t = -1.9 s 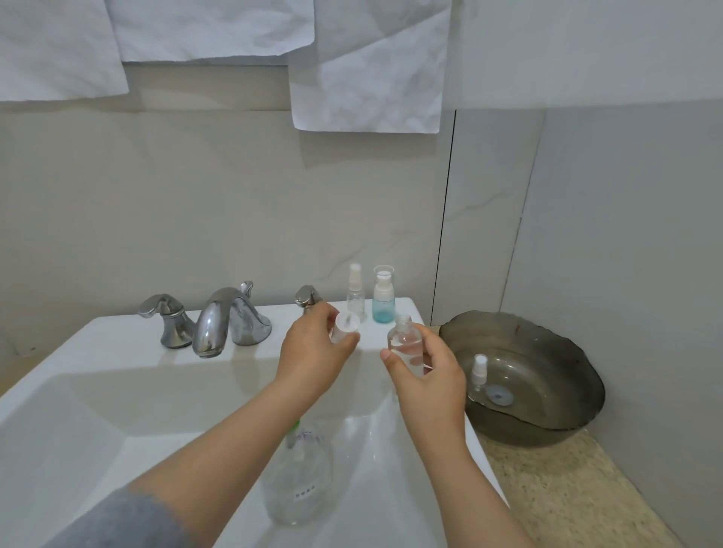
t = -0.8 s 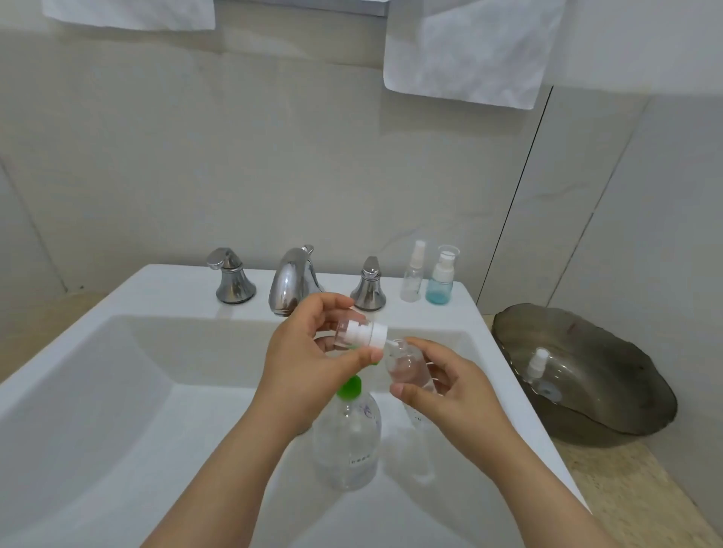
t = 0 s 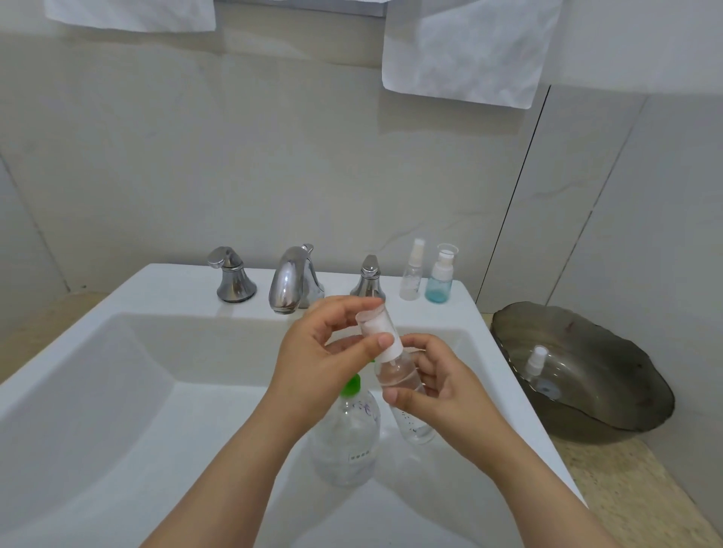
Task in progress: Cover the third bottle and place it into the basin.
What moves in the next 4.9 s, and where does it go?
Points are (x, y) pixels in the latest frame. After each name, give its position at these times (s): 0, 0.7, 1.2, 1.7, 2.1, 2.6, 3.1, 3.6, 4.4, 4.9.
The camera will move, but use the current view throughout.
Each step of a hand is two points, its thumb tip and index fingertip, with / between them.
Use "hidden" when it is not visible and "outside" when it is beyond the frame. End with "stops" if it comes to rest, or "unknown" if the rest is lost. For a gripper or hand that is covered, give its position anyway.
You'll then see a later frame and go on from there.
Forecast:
large clear bottle: (407, 398) (406, 401) (406, 400) (408, 398) (410, 396) (410, 398) (410, 397) (411, 394) (412, 392) (429, 382)
white pump cap with clear cover: (380, 333) (387, 333) (383, 333) (384, 330) (385, 331) (381, 332) (380, 331) (382, 329) (384, 328) (414, 315)
left hand: (383, 338)/(380, 305) (379, 341)/(380, 302) (387, 336)/(379, 304) (400, 346)/(383, 306) (396, 339)/(382, 302) (404, 351)/(387, 304) (398, 343)/(370, 297) (397, 353)/(371, 310) (386, 352)/(377, 316) (380, 336)/(375, 300)
right hand: (384, 394)/(391, 348) (385, 391)/(396, 361) (386, 393)/(395, 364) (387, 391)/(394, 363) (387, 388)/(397, 359) (387, 388)/(394, 361) (388, 389)/(395, 363) (388, 386)/(395, 356) (389, 385)/(397, 352) (410, 370)/(419, 333)

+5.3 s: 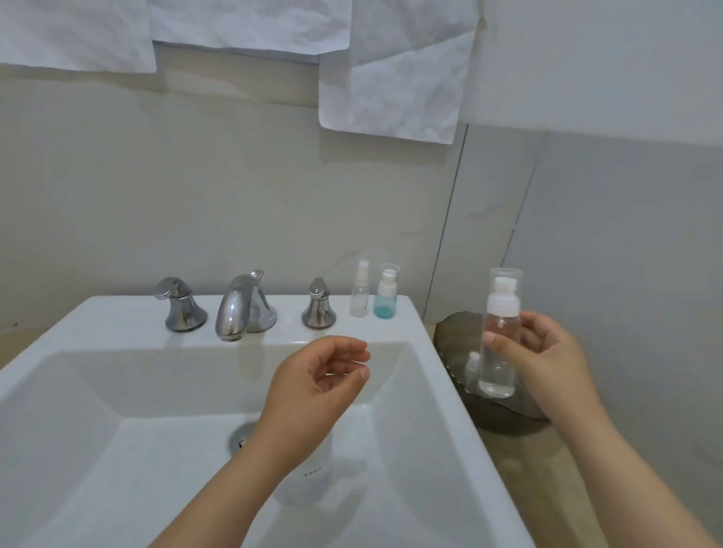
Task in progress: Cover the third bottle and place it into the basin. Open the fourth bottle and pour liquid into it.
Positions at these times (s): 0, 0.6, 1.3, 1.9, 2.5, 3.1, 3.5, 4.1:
large clear bottle: (499, 356) (530, 386) (498, 373) stops
white pump cap with clear cover: (505, 293) (543, 339) (512, 332) stops
small clear bottle: (359, 302) (359, 302) (359, 302) (359, 302) (359, 302) (362, 299) (382, 327) (389, 349)
small white spray cap: (363, 272) (363, 272) (363, 272) (363, 272) (363, 272) (365, 271) (373, 294) (357, 326)
left hand: (361, 373)/(365, 352) (410, 384)/(415, 370) (404, 376)/(407, 365) (398, 373)/(402, 361) (345, 313)/(346, 293) (362, 274)/(364, 260) (374, 303)/(377, 291) (370, 320)/(358, 318)
right hand: (484, 339)/(497, 316) (518, 368)/(532, 350) (490, 358)/(510, 338) (498, 343)/(511, 321) (381, 353)/(384, 343) (393, 342)/(394, 335) (388, 326)/(384, 317) (380, 354)/(381, 337)

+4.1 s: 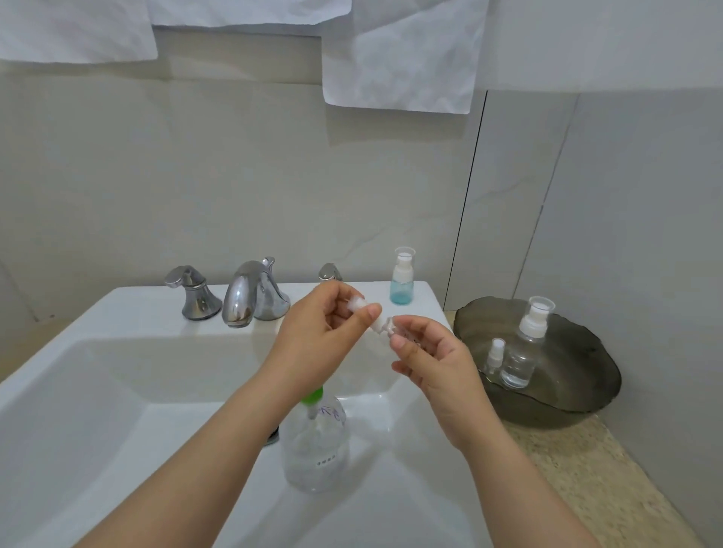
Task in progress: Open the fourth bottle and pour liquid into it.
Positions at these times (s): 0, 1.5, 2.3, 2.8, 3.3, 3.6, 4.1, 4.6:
small clear bottle: (401, 336) (402, 335) (441, 318) (438, 318) (440, 318) (442, 321) (395, 367) (374, 374)
small white spray cap: (364, 311) (361, 310) (379, 281) (382, 289) (378, 298) (382, 303) stops
left hand: (379, 305)/(366, 303) (380, 329)/(382, 299) (375, 280)/(380, 287) (386, 289)/(374, 286) (382, 304)/(371, 299) (382, 298)/(370, 293) (312, 385)/(313, 352) (319, 401)/(321, 365)
right hand: (391, 340)/(392, 322) (396, 332)/(392, 318) (452, 311)/(451, 306) (449, 308)/(451, 306) (450, 310)/(452, 306) (451, 313)/(450, 308) (375, 368)/(380, 354) (352, 383)/(351, 359)

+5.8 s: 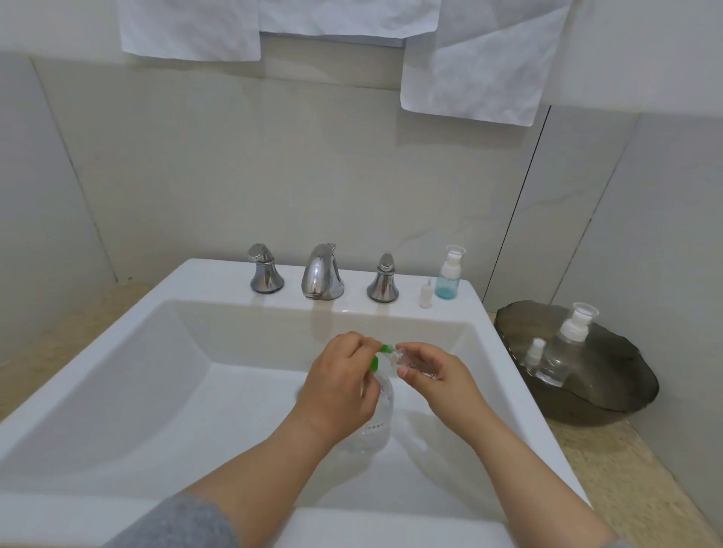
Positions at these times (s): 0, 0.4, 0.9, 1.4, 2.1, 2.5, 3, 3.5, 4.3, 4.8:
left hand: (366, 375)/(379, 354) (374, 365)/(377, 344) (371, 367)/(375, 356) (376, 371)/(375, 359) (375, 359)/(382, 344) (374, 371)/(373, 361) (378, 370)/(381, 354) (374, 361)/(380, 346) (377, 373)/(372, 362) (377, 367)/(382, 347)

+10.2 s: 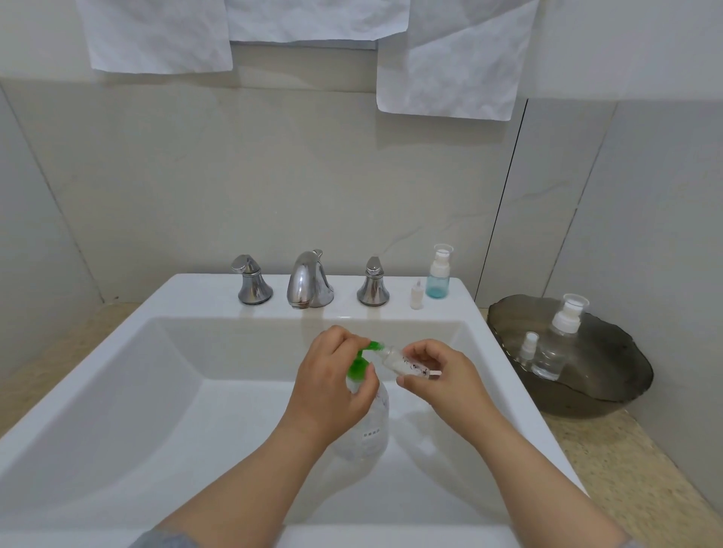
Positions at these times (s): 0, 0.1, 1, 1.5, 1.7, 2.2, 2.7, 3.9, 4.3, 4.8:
left hand: (370, 362)/(368, 349) (370, 363)/(368, 350) (369, 366)/(369, 353) (371, 365)/(369, 354) (368, 370)/(366, 362) (370, 356)/(369, 352) (358, 331)/(362, 365) (365, 346)/(369, 370) (376, 333)/(371, 367) (379, 347)/(375, 367)

